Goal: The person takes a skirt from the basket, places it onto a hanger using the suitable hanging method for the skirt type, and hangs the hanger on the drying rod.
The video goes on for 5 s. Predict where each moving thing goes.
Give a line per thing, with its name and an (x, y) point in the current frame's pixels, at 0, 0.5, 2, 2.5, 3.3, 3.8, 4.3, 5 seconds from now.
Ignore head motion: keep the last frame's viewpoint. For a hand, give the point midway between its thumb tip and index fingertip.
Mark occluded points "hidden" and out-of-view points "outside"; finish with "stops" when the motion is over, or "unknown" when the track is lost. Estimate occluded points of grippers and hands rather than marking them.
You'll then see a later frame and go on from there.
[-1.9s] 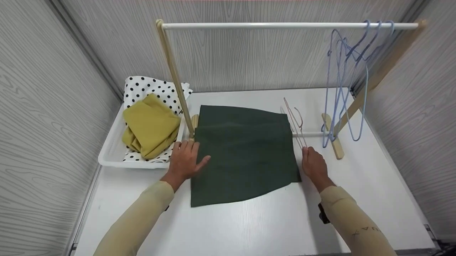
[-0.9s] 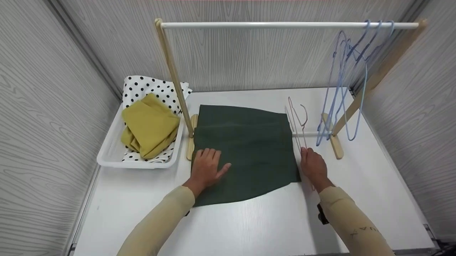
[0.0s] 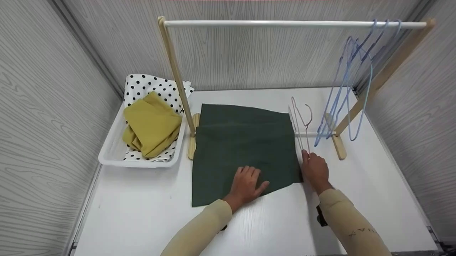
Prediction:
dark green skirt: (245, 151) (245, 151) (245, 152) (244, 151) (233, 140) (228, 140) (231, 139) (239, 146)
pink hanger: (304, 139) (303, 140) (300, 139) (301, 137) (306, 135) (304, 137) (294, 138) (294, 140)
left hand: (261, 173) (278, 172) (275, 175) (275, 170) (260, 140) (251, 127) (257, 135) (269, 158)
right hand: (302, 152) (303, 158) (303, 153) (302, 142) (306, 139) (305, 137) (295, 139) (294, 142)

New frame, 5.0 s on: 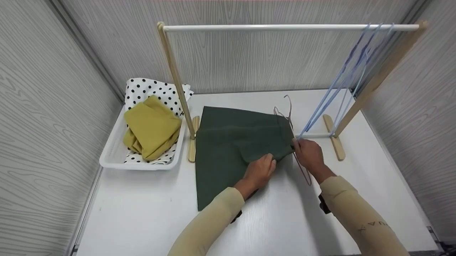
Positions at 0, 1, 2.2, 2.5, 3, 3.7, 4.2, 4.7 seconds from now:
dark green skirt: (239, 148) (241, 150) (244, 153) (246, 157) stops
pink hanger: (293, 141) (283, 143) (273, 145) (270, 147) (269, 149) (256, 150) (259, 150) (255, 149)
left hand: (269, 160) (275, 170) (260, 157) (250, 137) (253, 132) (248, 126) (256, 130) (250, 131)
right hand: (293, 143) (281, 143) (272, 154) (270, 158) (275, 153) (283, 154) stops

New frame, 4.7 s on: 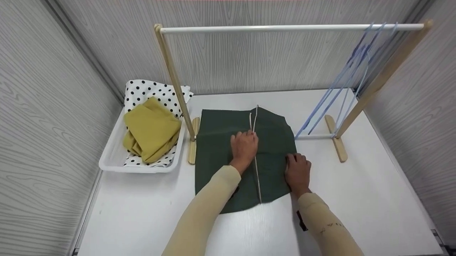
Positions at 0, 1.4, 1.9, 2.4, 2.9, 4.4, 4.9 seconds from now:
dark green skirt: (246, 159) (245, 159) (245, 160) (246, 161) (247, 161) (241, 151) (249, 135)
pink hanger: (255, 151) (243, 153) (244, 154) (249, 154) (248, 154) (249, 136) (261, 117)
left hand: (250, 133) (239, 133) (239, 135) (245, 135) (245, 136) (216, 131) (165, 160)
right hand: (285, 155) (286, 155) (285, 154) (285, 154) (286, 155) (241, 141) (252, 122)

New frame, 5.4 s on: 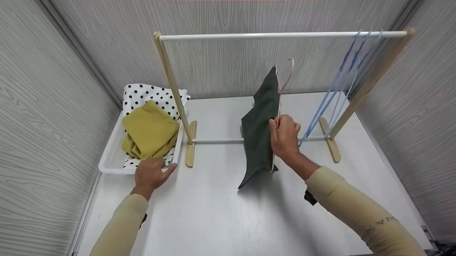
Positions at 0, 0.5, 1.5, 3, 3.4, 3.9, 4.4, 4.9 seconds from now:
dark green skirt: (259, 129) (282, 124) (284, 108) (315, 115) (320, 113) (328, 114) (337, 116) (337, 116)
pink hanger: (279, 112) (300, 106) (317, 79) (340, 87) (347, 86) (365, 87) (371, 86) (372, 84)
left hand: (167, 164) (167, 164) (166, 164) (164, 162) (146, 151) (143, 151) (139, 142) (135, 129)
right hand: (269, 119) (291, 112) (312, 90) (339, 97) (345, 100) (363, 103) (371, 100) (369, 106)

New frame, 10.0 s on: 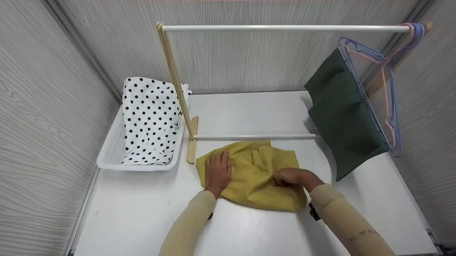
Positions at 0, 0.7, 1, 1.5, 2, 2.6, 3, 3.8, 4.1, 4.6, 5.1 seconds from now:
mustard yellow skirt: (252, 176) (249, 175) (250, 175) (257, 171) (257, 174) (261, 171) (254, 166) (248, 152) (248, 150) (244, 158) (246, 156)
left hand: (227, 154) (223, 158) (221, 159) (217, 157) (254, 146) (246, 140) (238, 128) (226, 115) (227, 116) (229, 117) (234, 118)

